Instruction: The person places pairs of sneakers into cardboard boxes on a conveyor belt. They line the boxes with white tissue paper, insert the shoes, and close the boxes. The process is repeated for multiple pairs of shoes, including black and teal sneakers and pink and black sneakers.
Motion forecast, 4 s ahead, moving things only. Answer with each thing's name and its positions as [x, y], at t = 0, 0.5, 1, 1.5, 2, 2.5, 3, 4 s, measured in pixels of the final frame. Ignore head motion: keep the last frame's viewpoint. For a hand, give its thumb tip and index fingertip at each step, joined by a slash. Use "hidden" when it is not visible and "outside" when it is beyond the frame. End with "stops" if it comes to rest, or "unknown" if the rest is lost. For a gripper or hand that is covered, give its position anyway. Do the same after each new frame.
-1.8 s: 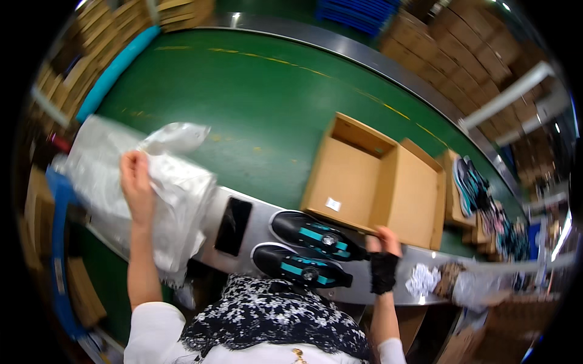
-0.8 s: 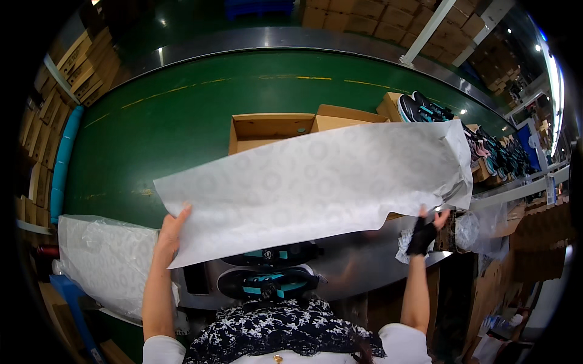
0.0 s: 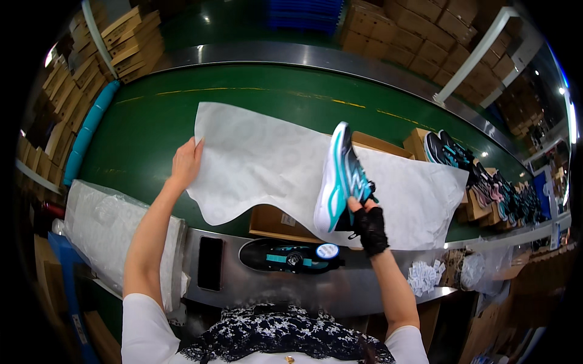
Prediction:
brown cardboard shoe box: [296, 214] [296, 214] [296, 214] [296, 214] [311, 190] [288, 175] [275, 172] hidden
black and teal sneaker: [291, 257] [291, 257] [293, 260] [284, 236] [304, 188] hidden hidden hidden
white patterned tissue paper sheet: [314, 177] [311, 181] [321, 189] [316, 183] [316, 183] hidden hidden hidden
left hand: [201, 141]/[195, 147] [267, 157]/[269, 152] [298, 217]/[297, 193] [270, 262]/[259, 221] [300, 185]/[292, 189] [224, 191]/[232, 190] [217, 180]/[238, 185] [134, 253]/[140, 244]
right hand: [350, 200]/[347, 203] [291, 223]/[293, 214] [313, 285]/[318, 274] [307, 254]/[306, 244] [324, 269]/[326, 260] [330, 231]/[330, 214] [333, 199]/[328, 160] [320, 271]/[324, 263]

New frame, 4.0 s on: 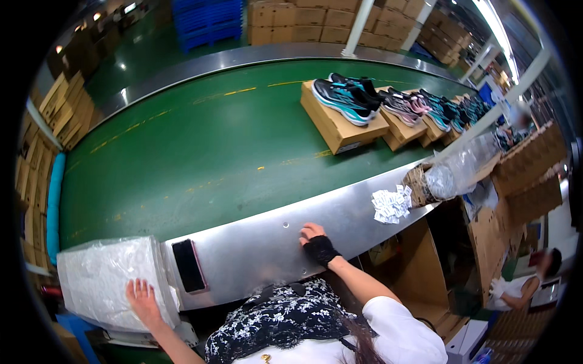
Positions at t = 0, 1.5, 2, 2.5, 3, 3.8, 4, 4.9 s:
brown cardboard shoe box: [342, 123] [342, 123] [342, 123] [346, 110] [331, 121] [269, 160] [269, 160] [260, 157]
black and teal sneaker: [343, 102] [325, 195] [309, 253] stops
black and teal sneaker: [355, 89] [356, 157] [289, 223] [304, 220] stops
small white desiccant packet: hidden hidden hidden hidden hidden hidden [373, 156] [243, 180]
left hand: [127, 289]/[131, 281] [316, 156]/[303, 149] [310, 206]/[297, 207] [332, 177]/[314, 159] [260, 173]/[245, 167] [175, 273]/[169, 273] [151, 291]/[149, 291] [87, 268]/[94, 270]
right hand: [301, 239]/[302, 230] [359, 181]/[364, 163] [322, 219]/[317, 208] [332, 140]/[329, 128] [377, 149]/[376, 137] [394, 183]/[396, 179] [371, 154]/[372, 147] [247, 237]/[239, 207]

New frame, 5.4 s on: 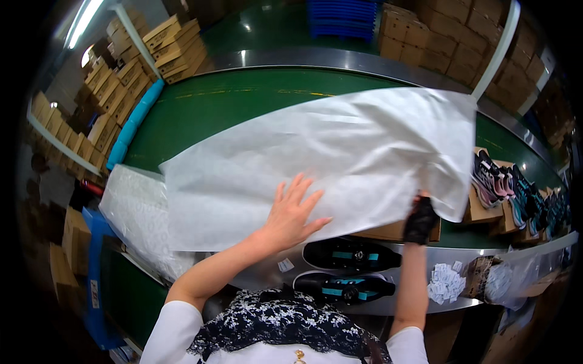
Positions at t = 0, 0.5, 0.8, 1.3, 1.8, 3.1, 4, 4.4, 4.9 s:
brown cardboard shoe box: [396, 229] [396, 229] [396, 229] [396, 229] [396, 229] [396, 229] [331, 168] [306, 169] [293, 161]
black and teal sneaker: [344, 288] [344, 288] [342, 290] [369, 185] hidden hidden hidden hidden hidden
black and teal sneaker: [352, 256] [352, 256] [352, 256] [352, 256] [352, 256] [313, 202] [337, 170] hidden hidden
white patterned tissue paper sheet: [323, 168] [366, 181] [382, 187] [355, 180] [335, 158] [324, 159] [324, 159] hidden hidden
left hand: [324, 218]/[319, 189] [252, 171]/[241, 169] [272, 186]/[274, 189] [244, 166]/[244, 170] [287, 166]/[297, 163] [289, 237]/[287, 200] [266, 166]/[277, 169] [271, 180]/[273, 185] [251, 163]/[273, 168]
right hand: [426, 194]/[424, 195] [477, 246]/[483, 250] [361, 305]/[370, 292] [376, 215]/[380, 226] [303, 185]/[310, 189] [318, 226]/[320, 212] [358, 224]/[364, 204] [348, 223]/[337, 202] [357, 189]/[350, 157]

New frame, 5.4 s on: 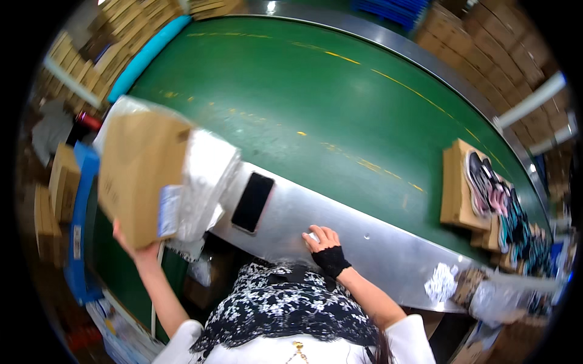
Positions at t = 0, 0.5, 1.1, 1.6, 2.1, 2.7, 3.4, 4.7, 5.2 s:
brown cardboard shoe box: [144, 177] [130, 260] hidden hidden hidden hidden hidden hidden hidden
brown cardboard shoe box: [465, 187] [465, 187] [464, 190] [410, 176] [410, 176] [410, 176] [385, 153] [409, 172] [385, 168]
pink and black sneaker: [477, 184] [477, 184] [472, 178] [419, 166] [415, 168] [318, 240] [309, 251] stops
pink and black sneaker: [493, 185] [493, 185] [489, 186] [446, 177] [444, 169] [347, 216] [333, 227] stops
small white desiccant packet: [312, 238] [301, 223] [326, 218] hidden hidden hidden hidden [261, 228] [261, 228]
small white desiccant packet: hidden hidden hidden hidden hidden hidden hidden [414, 199] [308, 159]
left hand: [119, 217]/[132, 201] [271, 195]/[291, 207] [339, 200]/[339, 210] unknown
right hand: [309, 244]/[306, 234] [296, 226]/[304, 214] [446, 206]/[440, 212] [408, 220]/[413, 210] [422, 195]/[438, 175] [340, 259]/[346, 244] [396, 209]/[424, 193] [414, 220]/[427, 207] [356, 213]/[353, 201]

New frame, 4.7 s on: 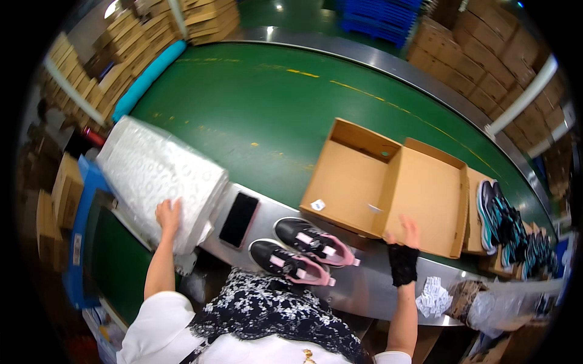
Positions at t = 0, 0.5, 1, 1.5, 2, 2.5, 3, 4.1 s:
brown cardboard shoe box: [387, 187] [363, 184] [339, 150] stops
pink and black sneaker: [290, 264] [290, 264] [290, 264] [290, 264] [290, 264] [290, 264] [283, 263] [391, 190]
white patterned tissue paper sheet: hidden [159, 185] [290, 142] [381, 164] [353, 170] [354, 181] [366, 161] [419, 165]
small white desiccant packet: [374, 208] [280, 176] stops
left hand: [175, 201]/[170, 202] [130, 166]/[131, 169] [360, 207]/[363, 198] [296, 183]/[299, 177] [258, 241]/[261, 239] [256, 163]/[238, 129] [246, 141]/[258, 151] [391, 103]/[382, 105]
right hand: [394, 233]/[407, 220] [337, 229]/[333, 218] [366, 175]/[367, 169] [451, 229]/[457, 230] [464, 239]/[468, 240] [459, 245]/[467, 250] [337, 280]/[339, 273] [404, 210]/[402, 220]

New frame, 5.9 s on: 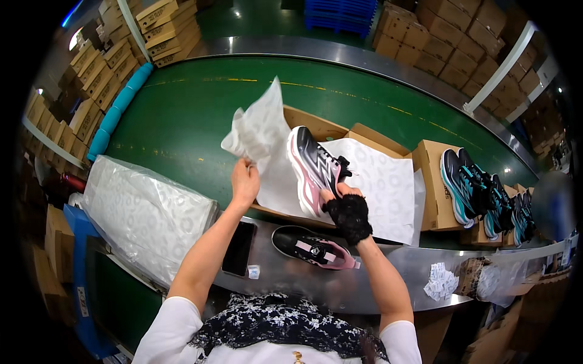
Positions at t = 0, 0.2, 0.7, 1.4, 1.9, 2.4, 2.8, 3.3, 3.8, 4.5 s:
brown cardboard shoe box: [342, 168] [342, 168] [342, 168] [342, 168] [342, 168] [337, 165] [305, 170] [295, 162] [123, 247] hidden
pink and black sneaker: [316, 171] [320, 166] [286, 203] hidden hidden hidden hidden hidden hidden hidden
pink and black sneaker: [314, 248] [314, 248] [314, 248] [313, 249] [293, 193] [315, 168] hidden hidden hidden hidden
white patterned tissue paper sheet: [332, 173] [330, 173] [340, 163] [339, 168] [339, 168] [339, 168] hidden hidden hidden hidden
small white desiccant packet: [253, 271] [253, 271] [253, 271] [253, 271] [253, 271] [253, 271] [253, 271] [253, 271] [261, 274] [330, 254]
left hand: [253, 164]/[249, 165] [250, 174]/[248, 180] [269, 189]/[275, 186] [294, 264]/[297, 229] [278, 212]/[269, 184] [318, 178]/[314, 184] [267, 182]/[263, 180] [237, 166]/[258, 170] [109, 284]/[118, 266] [328, 234]/[332, 238]
right hand: [325, 193]/[336, 196] [324, 180]/[330, 190] [300, 200]/[305, 187] [342, 258]/[340, 251] [330, 232]/[327, 228] [351, 217]/[357, 211] [340, 214]/[327, 197] [363, 187]/[375, 159] [271, 282]/[264, 278] [355, 252]/[361, 247]

